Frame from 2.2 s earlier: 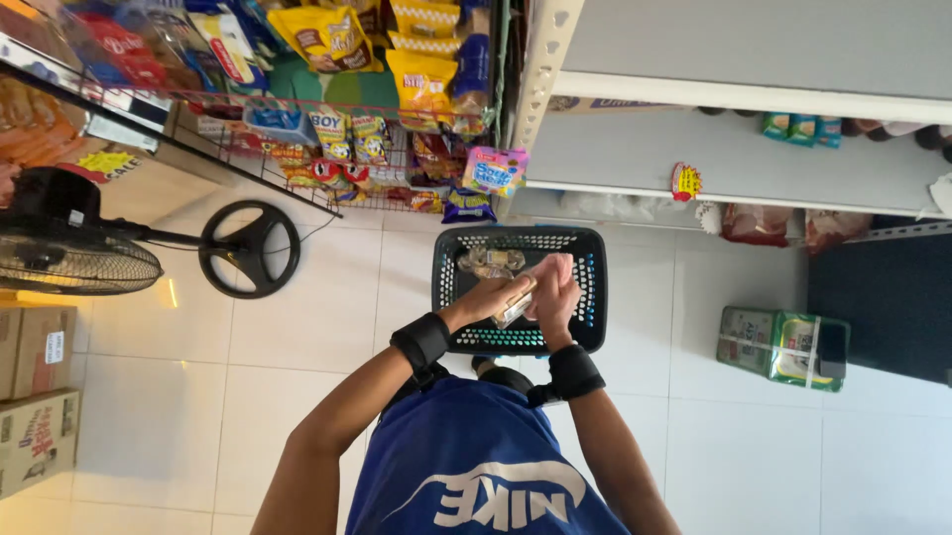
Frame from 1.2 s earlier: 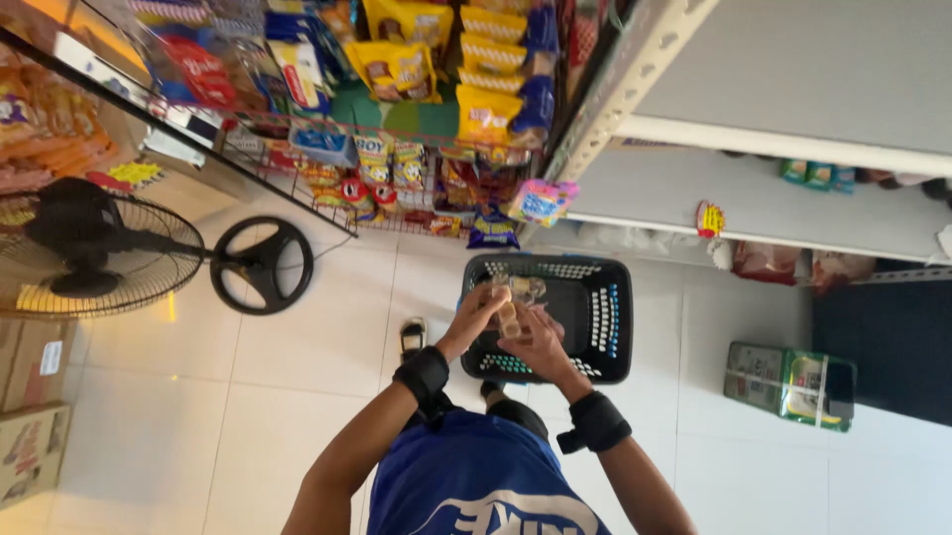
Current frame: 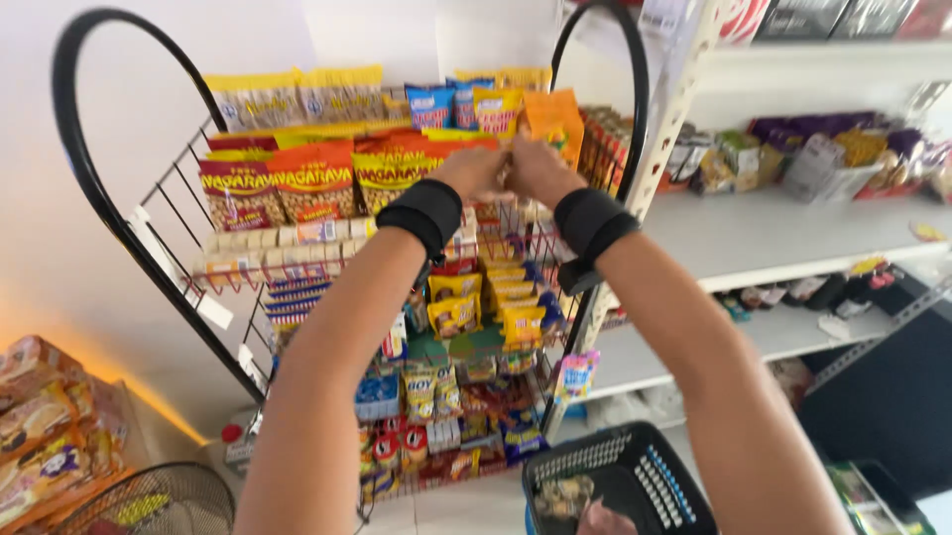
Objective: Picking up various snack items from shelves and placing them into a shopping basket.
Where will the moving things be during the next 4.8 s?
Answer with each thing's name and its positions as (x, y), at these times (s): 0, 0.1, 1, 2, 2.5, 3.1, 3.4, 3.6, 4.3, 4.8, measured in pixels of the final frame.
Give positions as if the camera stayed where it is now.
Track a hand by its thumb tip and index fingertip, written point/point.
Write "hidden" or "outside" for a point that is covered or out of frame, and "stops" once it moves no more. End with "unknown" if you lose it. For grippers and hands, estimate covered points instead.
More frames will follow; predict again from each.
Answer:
clear pack of brown pastries: (506, 172) (504, 170) (494, 190) (500, 197) (499, 189) (497, 192) (498, 197) (497, 194) (505, 189) (506, 189)
left hand: (516, 196)/(509, 160) (510, 198)/(504, 164) (494, 227)/(489, 202) (496, 201)/(489, 193) (488, 201)/(485, 192) (495, 206)/(485, 194) (495, 201)/(485, 191) (492, 207)/(485, 196) (502, 180)/(493, 173) (499, 195)/(494, 171)
right hand: (509, 175)/(518, 152) (505, 181)/(512, 165) (499, 211)/(502, 182) (495, 209)/(504, 188) (496, 195)/(499, 181) (497, 192)/(505, 187) (498, 193)/(501, 186) (499, 194)/(501, 187) (504, 186)/(512, 181) (504, 160)/(519, 128)

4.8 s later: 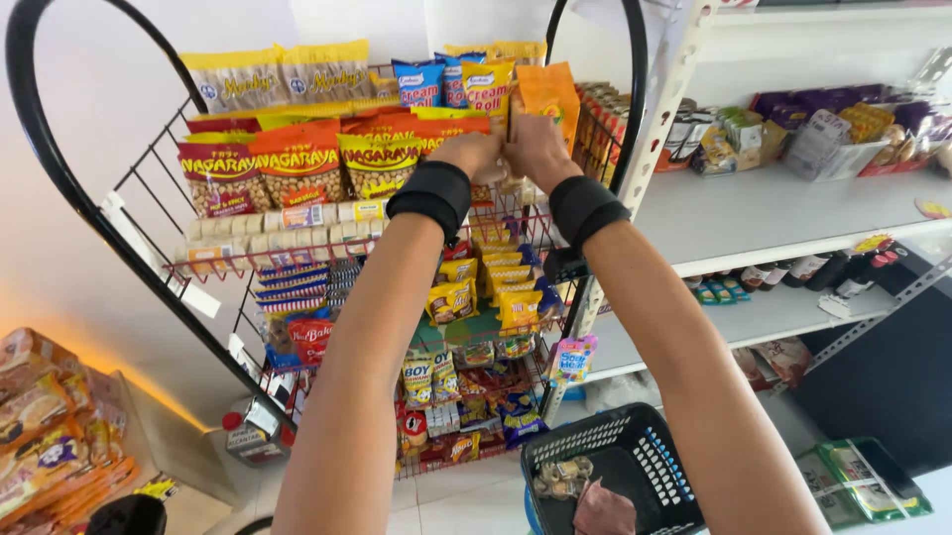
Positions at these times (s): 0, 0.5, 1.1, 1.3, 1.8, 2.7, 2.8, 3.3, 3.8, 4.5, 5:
pink cloth: (604, 510) (604, 510) (604, 510) (604, 510) (604, 510) (604, 510) (604, 510) (604, 510) (604, 510) (578, 482) (570, 482)
clear pack of brown pastries: (506, 166) (508, 185) (524, 179) (537, 190) (554, 183) hidden hidden hidden hidden hidden hidden
clear cookie pack with yellow label: (561, 483) (561, 483) (561, 483) (561, 483) (561, 483) (561, 483) (561, 483) (561, 483) (561, 483) (546, 437) (574, 450)
left hand: (499, 173)/(493, 146) (492, 166)/(487, 151) (493, 172)/(500, 151) (516, 205)/(506, 180) (559, 193)/(547, 179) (632, 294)/(625, 277) (616, 375)/(609, 369) (607, 489)/(600, 489) (570, 441)/(554, 445) (579, 418)/(566, 417) (610, 435)/(591, 417)
right hand: (503, 134)/(520, 99) (499, 169)/(506, 146) (520, 148)/(518, 137) (545, 164)/(531, 161) (550, 188)/(563, 173) (678, 247)/(670, 229) (670, 314)/(659, 308) (660, 472)/(653, 472) (671, 467)/(660, 466) (625, 447)/(621, 441) (633, 438)/(622, 447)

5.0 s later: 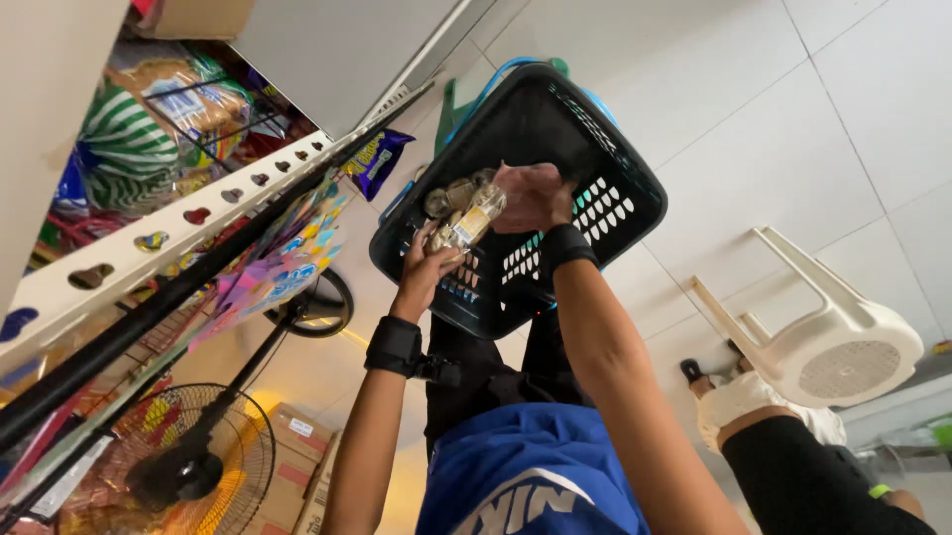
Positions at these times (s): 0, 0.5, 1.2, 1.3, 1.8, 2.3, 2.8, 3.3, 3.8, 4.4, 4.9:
pink cloth: (527, 196) (530, 183) (467, 202) (487, 161) (429, 176) (509, 150) (485, 77) (419, 121) (436, 113) (567, 190) (554, 240)
clear cookie pack with yellow label: (469, 220) (465, 210) (440, 176) (468, 238) (420, 213) (453, 206) (411, 193) (444, 231) (459, 256) (452, 216) (336, 243)
left hand: (452, 247)/(436, 220) (456, 260)/(441, 237) (428, 311)/(392, 250) (437, 334)/(400, 251) (332, 306)/(350, 258) (341, 303)/(346, 279) (304, 382)/(219, 357) (317, 309)/(328, 238) (311, 301)/(333, 241) (394, 315)/(350, 264) (190, 447)/(41, 408)
right hand: (554, 165)/(552, 171) (522, 220)/(525, 201) (380, 343)/(364, 279) (348, 294)/(342, 213) (316, 377)/(281, 312) (355, 333)/(362, 250) (341, 314)/(347, 227) (261, 432)/(201, 377) (322, 346)/(262, 308) (472, 228)/(469, 212) (178, 415)/(125, 351)

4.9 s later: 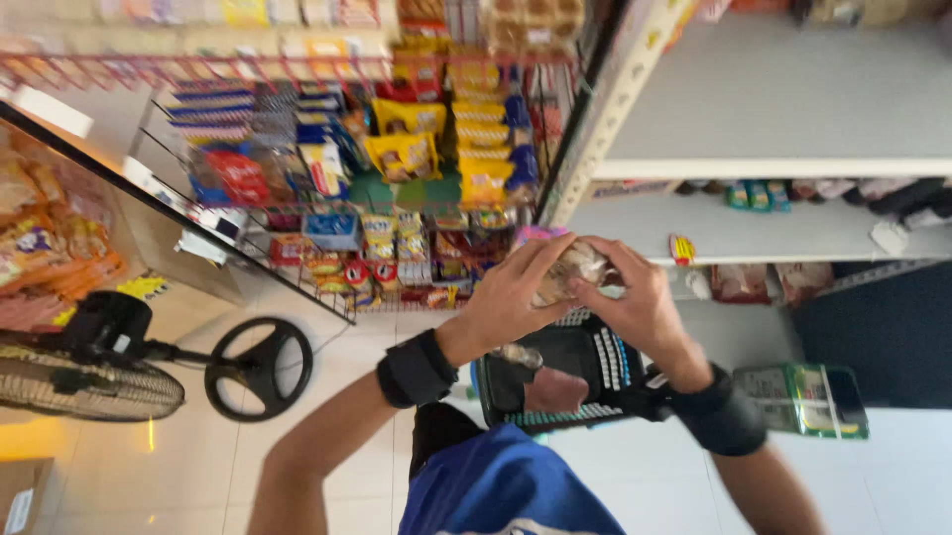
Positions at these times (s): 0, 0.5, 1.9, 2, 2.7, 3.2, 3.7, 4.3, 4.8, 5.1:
pink cloth: (555, 391) (555, 391) (555, 391) (555, 391) (555, 391) (555, 391) (555, 391) (585, 357) (565, 363) (592, 349)
clear cookie pack with yellow label: (570, 275) outside outside outside hidden hidden hidden hidden hidden hidden
clear cookie pack with orange label: (519, 355) (519, 355) (519, 355) (519, 355) (519, 355) (519, 355) (519, 355) (534, 323) (534, 329) (546, 332)
left hand: (574, 299)/(564, 228) outside outside outside (525, 179)/(530, 157) (525, 363)/(520, 352) (505, 377)/(500, 374) (530, 334)/(528, 321) (527, 340)/(525, 316) (532, 336)/(532, 323)
right hand: (573, 280)/(585, 236) outside outside outside unknown

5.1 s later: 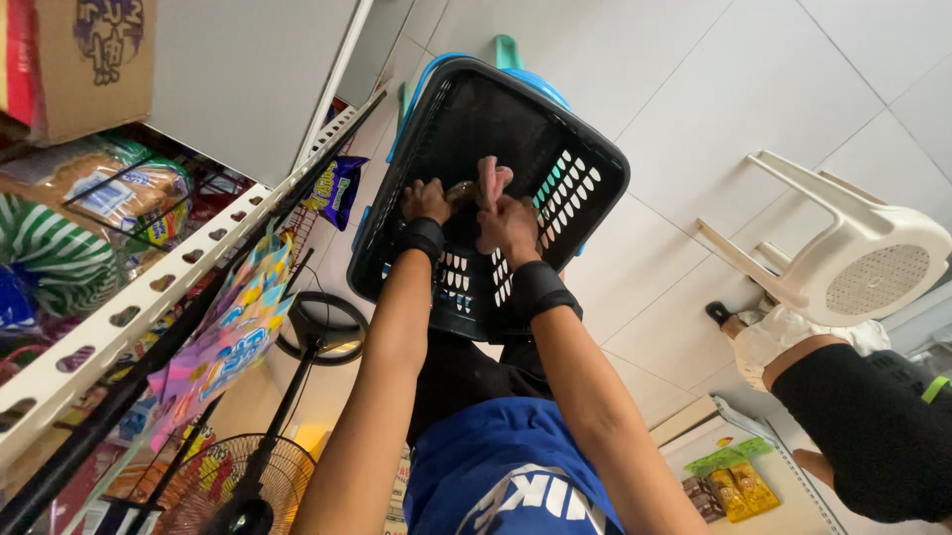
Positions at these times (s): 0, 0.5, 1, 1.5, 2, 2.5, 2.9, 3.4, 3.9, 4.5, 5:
pink cloth: (492, 184) (474, 207) (400, 282) (269, 410) (264, 410) (298, 338) (279, 350) (327, 388) (347, 425) (329, 350) (480, 264)
clear cookie pack with orange label: (451, 196) (452, 213) (335, 330) (313, 374) (290, 421) (266, 470) (217, 529) (166, 512) (222, 460) (358, 476) (360, 440)
left hand: (452, 201)/(439, 189) (469, 217)/(460, 193) (365, 308)/(378, 258) (292, 375)/(295, 322) (259, 417)/(264, 362) (276, 387)/(289, 359) (280, 422)/(244, 400) (236, 431)/(235, 385) (260, 387)/(280, 349) (358, 378)/(393, 355) (366, 366)/(386, 333)
right hand: (480, 216)/(492, 204) (470, 232)/(479, 184) (404, 303)/(394, 274) (296, 409)/(264, 351) (292, 410)/(265, 361) (334, 332)/(340, 328) (318, 362)/(303, 338) (351, 410)/(329, 388) (373, 452)/(331, 442) (323, 338)/(318, 325) (444, 241)/(463, 225)

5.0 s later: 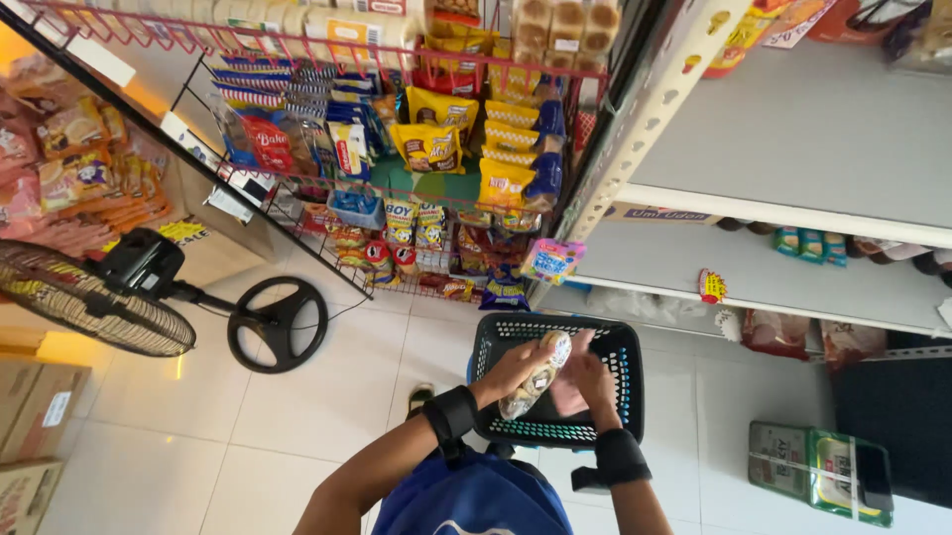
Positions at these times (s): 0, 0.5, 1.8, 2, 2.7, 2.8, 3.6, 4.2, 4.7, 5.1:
pink cloth: (570, 385) (489, 403) (489, 403) (489, 403) (489, 403) (489, 403) (489, 403) (489, 403) (489, 403) hidden
clear cookie pack with orange label: (535, 374) (504, 290) outside outside outside outside outside outside outside outside
left hand: (550, 349)/(562, 350) (508, 289)/(524, 259) (394, 5)/outside outside outside outside outside outside outside outside
right hand: (581, 353)/(587, 359) (536, 265)/(541, 238) unknown

